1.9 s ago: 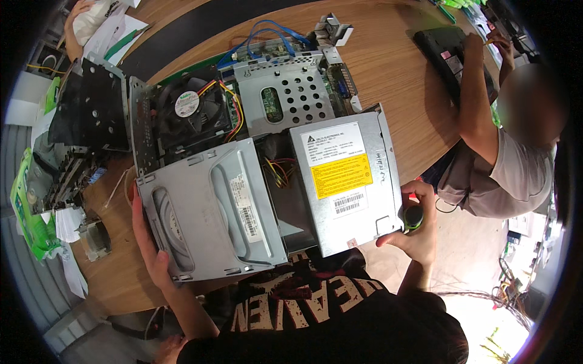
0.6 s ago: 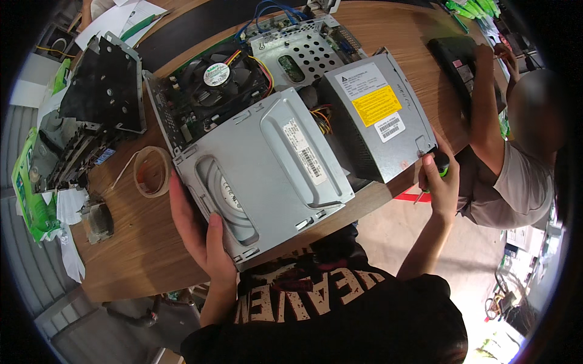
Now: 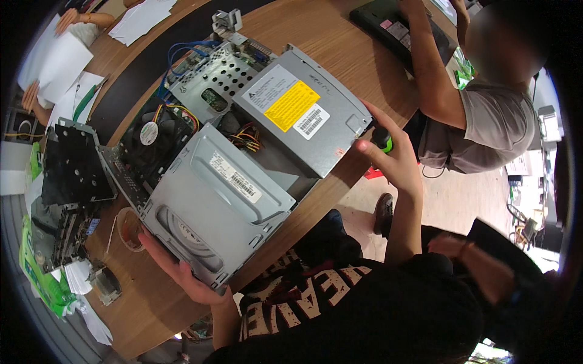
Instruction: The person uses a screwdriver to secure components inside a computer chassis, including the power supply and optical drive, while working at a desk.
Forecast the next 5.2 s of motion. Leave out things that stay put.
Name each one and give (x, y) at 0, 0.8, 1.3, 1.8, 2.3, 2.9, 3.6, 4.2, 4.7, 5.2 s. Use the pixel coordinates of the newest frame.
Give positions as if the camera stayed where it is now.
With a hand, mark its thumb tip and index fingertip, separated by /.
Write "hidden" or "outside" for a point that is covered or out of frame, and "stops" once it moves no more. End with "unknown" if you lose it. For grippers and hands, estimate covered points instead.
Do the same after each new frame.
green-handled screwdriver: (383, 146) (377, 153) (349, 249) (309, 253) (259, 258) (272, 255) (263, 213) (265, 216) (265, 209) (267, 211)
left hand: (195, 271)/(159, 244) (172, 265)/(141, 239) (332, 260)/(330, 244) (290, 262)/(303, 262) (220, 264)/(208, 237) (245, 273)/(208, 243) (231, 269)/(208, 244) stops
right hand: (354, 143)/(362, 105) (353, 149)/(368, 110) (333, 282)/(330, 227) (312, 245)/(302, 244) (257, 324)/(250, 293) (250, 280)/(261, 263) (255, 231)/(261, 217) (249, 238)/(266, 221) (246, 229)/(269, 216) (249, 231)/(266, 217)

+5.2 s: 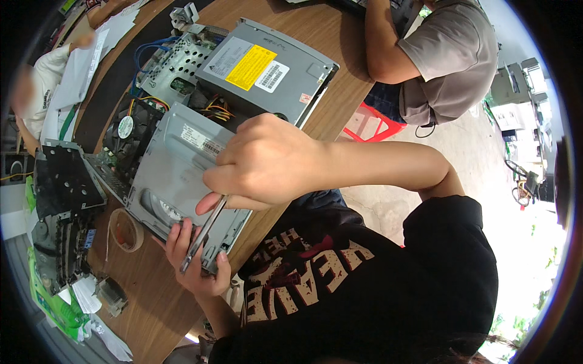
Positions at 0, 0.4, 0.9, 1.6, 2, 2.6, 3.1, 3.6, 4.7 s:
green-handled screwdriver: (239, 175) (240, 206) (237, 169) (210, 144) (225, 122) (231, 105) (226, 96) (233, 91) (236, 95)
left hand: (220, 253)/(197, 229) (218, 254)/(199, 229) (220, 248)/(199, 223) (217, 251)/(197, 227) (213, 249)/(192, 227) (214, 248)/(194, 229) (218, 249)/(198, 231) (227, 253)/(208, 240) (233, 256)/(217, 245)
right hand: (224, 199)/(237, 180) (228, 229)/(236, 209) (214, 202)/(237, 176) (190, 181)/(200, 154) (200, 145)/(212, 127) (201, 123)/(215, 108) (205, 106)/(223, 97) (204, 101)/(226, 96) (228, 104)/(229, 94)

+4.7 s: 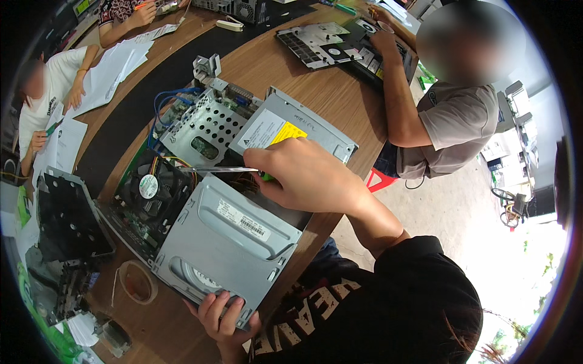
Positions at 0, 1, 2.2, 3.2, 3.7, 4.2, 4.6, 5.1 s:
green-handled screwdriver: (271, 172) (220, 262) (382, 200) (402, 207) (382, 220) (390, 181) (376, 173) (372, 186)
small metal screw: hidden hidden (143, 343) (268, 235) (354, 147) (351, 145) (290, 231) (306, 224)
left hand: (254, 312)/(240, 304) (253, 312)/(226, 300) (161, 309)/(145, 302) (113, 274)/(112, 272) (332, 151)/(338, 145) (331, 149)/(337, 147) (285, 225)/(295, 218) (297, 222)/(305, 216)
right hand: (262, 180)/(263, 169) (219, 322)/(218, 277) (374, 178)/(370, 179) (396, 195)/(393, 198) (379, 215)/(365, 208) (399, 164)/(385, 165) (364, 147)/(344, 143) (363, 164)/(347, 148)

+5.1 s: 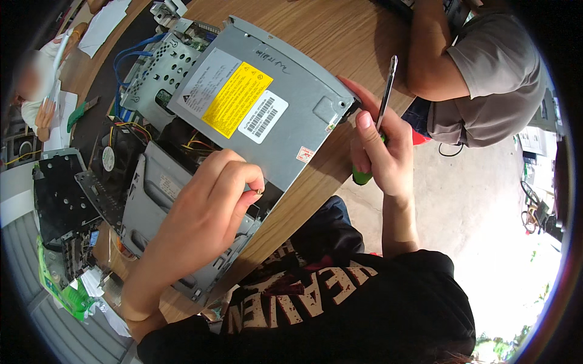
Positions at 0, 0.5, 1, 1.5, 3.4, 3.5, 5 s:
green-handled screwdriver: (372, 146) (370, 156) (288, 238) (142, 194) (230, 236) (226, 238) (403, 97)
small metal screw: (260, 192) (257, 186) hidden hidden hidden hidden (317, 115)
left hand: (247, 190)/(253, 184) (245, 186)/(249, 182) (118, 280)/(132, 280) (180, 278)/(184, 278) (186, 285)/(189, 283) (184, 285)/(188, 284) (310, 122)/(314, 100)
right hand: (359, 112)/(340, 86) (355, 126)/(345, 91) (254, 253)/(264, 207) (127, 222)/(139, 205) (197, 263)/(212, 243) (194, 266)/(210, 244) (363, 97)/(360, 82)

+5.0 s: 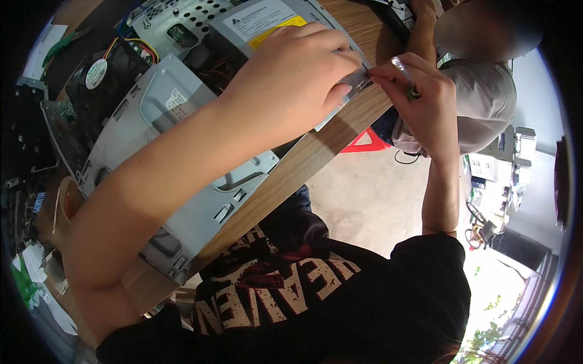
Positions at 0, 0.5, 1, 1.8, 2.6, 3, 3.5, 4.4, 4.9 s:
green-handled screwdriver: (411, 86) (409, 77) (421, 82) (417, 109) (470, 85) (466, 79) (469, 80) (457, 57) (446, 58)
left hand: (340, 84)/(348, 68) (346, 85)/(352, 65) (346, 82)/(350, 61) (352, 2)/(372, 36) (332, 80)/(335, 67) (334, 78)/(335, 66) (335, 76)/(335, 65) (342, 81)/(347, 69) (407, 71)/(400, 56)
right hand: (379, 80)/(379, 68) (384, 76)/(385, 65) (385, 81)/(391, 66) (415, 177)/(458, 128) (514, 87)/(506, 61) (510, 77)/(499, 56) (513, 79)/(499, 57) unknown

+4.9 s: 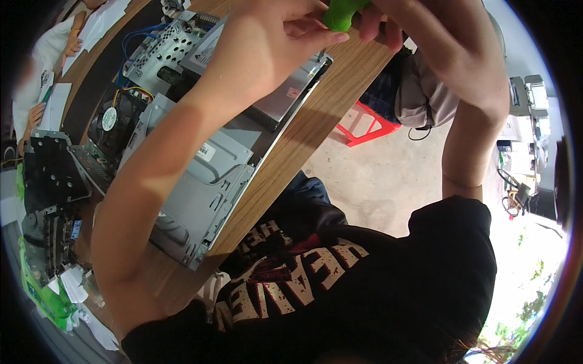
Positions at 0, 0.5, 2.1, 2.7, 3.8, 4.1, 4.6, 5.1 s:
green-handled screwdriver: (342, 14) (338, 43) hidden outside outside outside outside outside
left hand: (337, 41)/(329, 32) (352, 21)/(354, 9) (411, 21)/(395, 7) (403, 32)/(387, 16) (394, 39)/(379, 24) (368, 53)/(355, 14) (381, 26)/(361, 6) (374, 48)/(375, 26)

